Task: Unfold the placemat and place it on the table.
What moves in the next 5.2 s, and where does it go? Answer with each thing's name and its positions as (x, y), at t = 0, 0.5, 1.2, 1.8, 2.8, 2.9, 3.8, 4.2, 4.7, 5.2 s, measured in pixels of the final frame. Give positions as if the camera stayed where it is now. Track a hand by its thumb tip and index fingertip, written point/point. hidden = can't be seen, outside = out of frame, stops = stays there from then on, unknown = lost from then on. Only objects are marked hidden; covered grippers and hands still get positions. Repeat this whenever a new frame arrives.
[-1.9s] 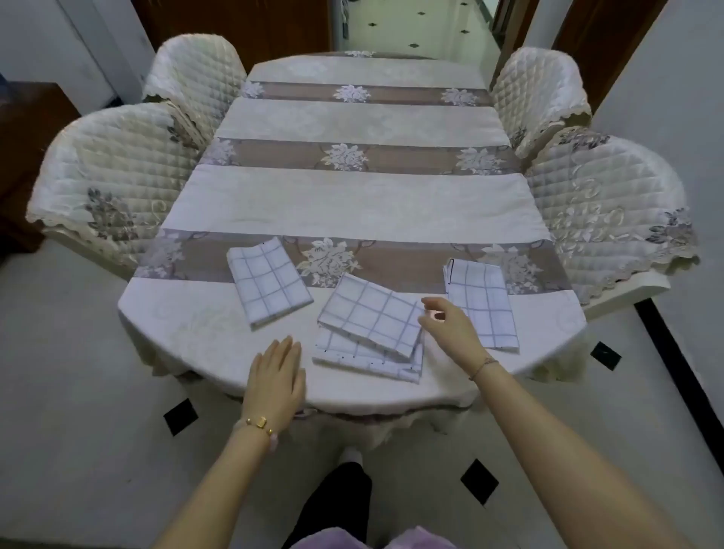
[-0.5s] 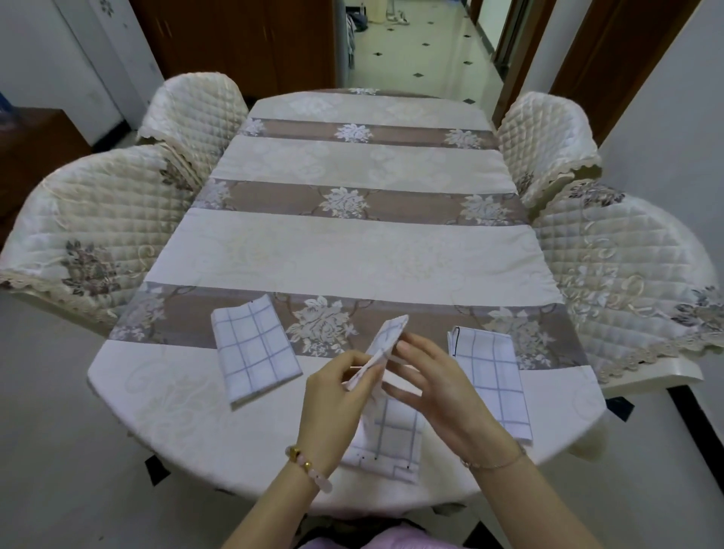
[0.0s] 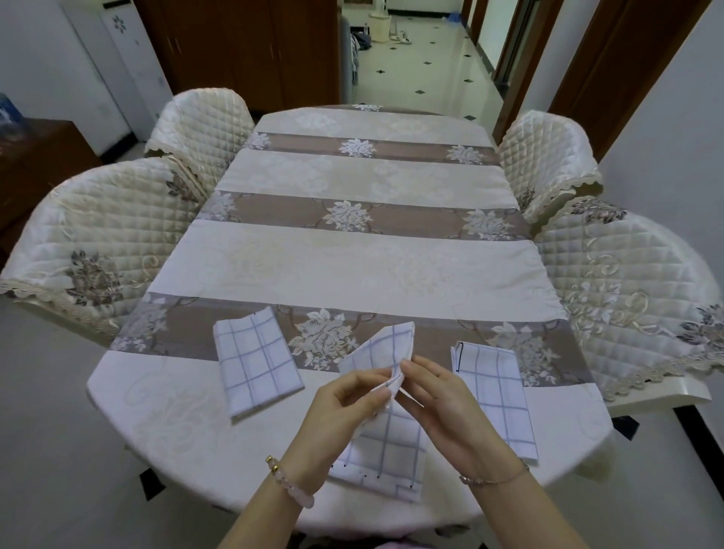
white grid-pattern placemat: (382, 357) (369, 400) (402, 383) (396, 369) (379, 382) (385, 388) (342, 406) (335, 409) (311, 413) (364, 415)
left hand: (387, 386)/(398, 380) (309, 313)/(315, 330) (327, 372)/(333, 367) (368, 334)/(371, 340) (308, 308)/(306, 313) (306, 300)/(304, 307) (318, 353)/(312, 334) (417, 460)/(408, 414) (388, 394)/(364, 407) (371, 367)/(377, 365)
right hand: (399, 363)/(390, 365) (429, 352)/(419, 355) (449, 356)/(436, 352) (467, 322)/(472, 301) (460, 316)/(452, 322) (459, 308)/(454, 315) (425, 406)/(433, 419) (418, 389)/(412, 395) (390, 404)/(390, 381) (409, 373)/(398, 374)

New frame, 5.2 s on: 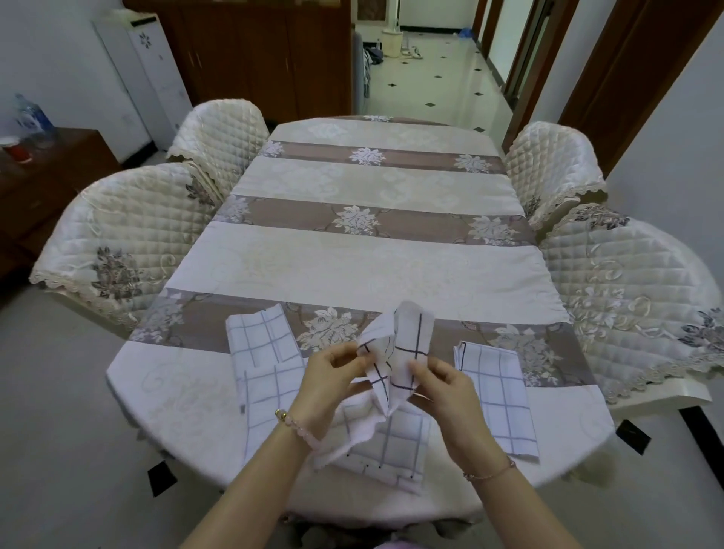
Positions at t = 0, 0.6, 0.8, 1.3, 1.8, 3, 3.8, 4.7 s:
white grid-pattern placemat: (368, 402) (374, 355) (371, 371) (273, 438) (2, 515) (57, 188) (221, 227) (269, 254)
left hand: (375, 357)/(381, 355) (222, 263)/(229, 273) (222, 281)/(227, 293) (66, 441)/(80, 454) outside outside (260, 135)/(254, 138) (319, 182)/(317, 186)
right hand: (411, 363)/(401, 365) (515, 290)/(507, 306) (507, 308)/(500, 322) (383, 324)/(377, 336) (100, 335)/(122, 345) (146, 146)/(147, 151) (222, 259)/(233, 266) (278, 297)/(273, 296)

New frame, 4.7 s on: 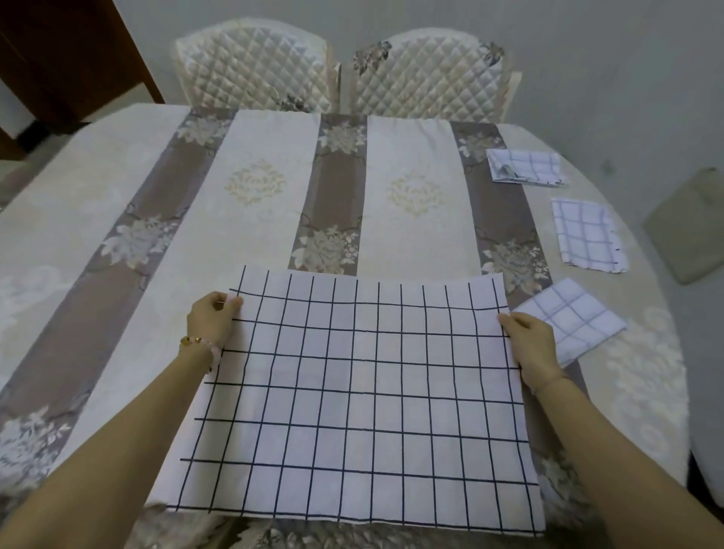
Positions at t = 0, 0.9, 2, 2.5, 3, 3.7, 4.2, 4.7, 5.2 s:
left hand: (240, 296)/(239, 307) (322, 437)/(313, 385) (271, 355)/(270, 333) (334, 410)/(346, 405) unknown
right hand: (499, 316)/(494, 327) (375, 409)/(361, 390) (462, 475)/(440, 454) (586, 495)/(573, 482) unknown

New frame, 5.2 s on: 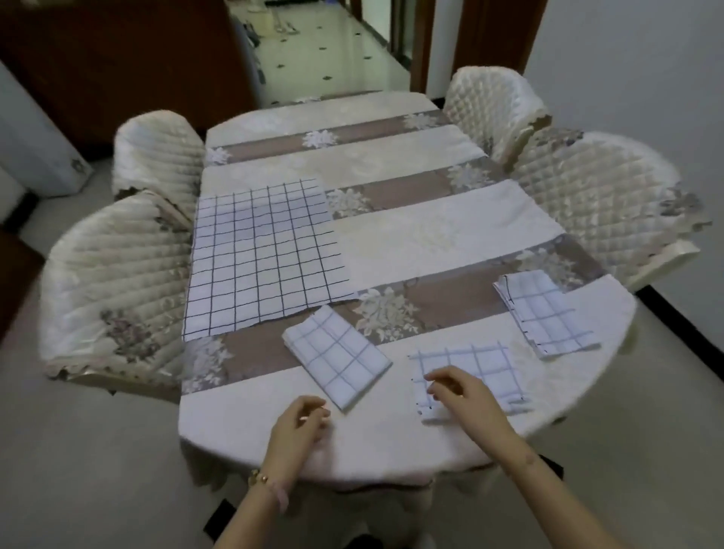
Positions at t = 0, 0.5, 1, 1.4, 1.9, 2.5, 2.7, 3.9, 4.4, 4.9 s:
white grid-pattern placemat: (336, 355) (334, 355) (345, 344) (344, 354) (340, 386) (343, 369) (332, 384) (365, 354) (335, 397) (357, 379)
left hand: (321, 412)/(327, 410) (293, 413)/(288, 403) (295, 395)/(292, 371) (340, 409)/(341, 403) (334, 374)/(347, 375) (256, 332)/(254, 345) (255, 327)/(253, 342) (298, 364)/(297, 372) (327, 328)/(328, 349) (244, 336)/(249, 350)
right hand: (434, 391)/(425, 386) (360, 363)/(370, 350) (369, 339)/(368, 342) (373, 349)/(368, 353) (338, 390)/(331, 370) (415, 323)/(394, 320) (423, 309)/(398, 318) (388, 292)/(387, 285) (315, 356)/(311, 339) (388, 322)/(389, 336)

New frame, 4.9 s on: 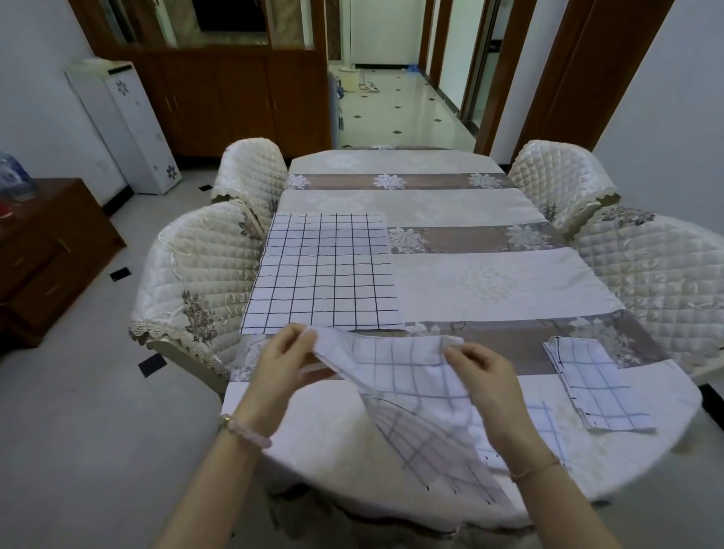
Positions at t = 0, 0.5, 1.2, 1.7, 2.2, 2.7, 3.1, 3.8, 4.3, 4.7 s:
white grid-pattern placemat: (407, 396) (379, 412) (377, 410) (377, 417) (382, 425) (499, 469) outside outside outside outside
left hand: (316, 331)/(320, 343) (285, 350)/(281, 353) (394, 495)/(388, 455) (392, 469)/(389, 466) (382, 418)/(381, 429) (361, 335)/(364, 342) (512, 381)/(516, 393) outside outside outside
right hand: (444, 349)/(443, 363) (468, 351)/(467, 361) (475, 445)/(479, 438) (473, 454)/(478, 473) (409, 467)/(415, 483) (692, 533)/(691, 525) outside outside outside outside

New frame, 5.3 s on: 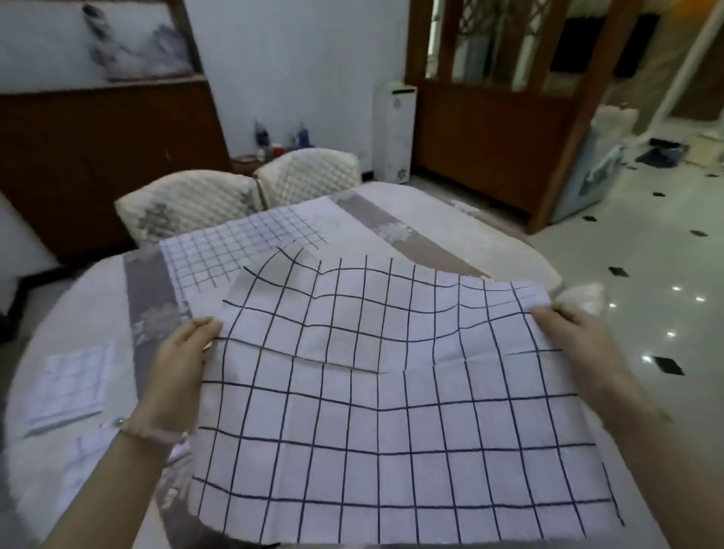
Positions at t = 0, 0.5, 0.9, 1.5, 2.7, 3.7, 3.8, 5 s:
white grid-pattern placemat: (390, 391) (312, 356) (313, 359) (311, 354) stops
left hand: (219, 321)/(228, 318) (184, 372)/(191, 374) (198, 393)/(208, 397) (209, 420)/(198, 417) (309, 377)/(298, 371) (244, 368)/(236, 352) (244, 368)/(235, 352) outside
right hand: (530, 306)/(519, 310) (385, 284)/(384, 288) (376, 296)/(377, 299) (380, 306)/(382, 297) (346, 299)/(338, 292) (353, 358)/(341, 351) (350, 354)/(336, 343) unknown

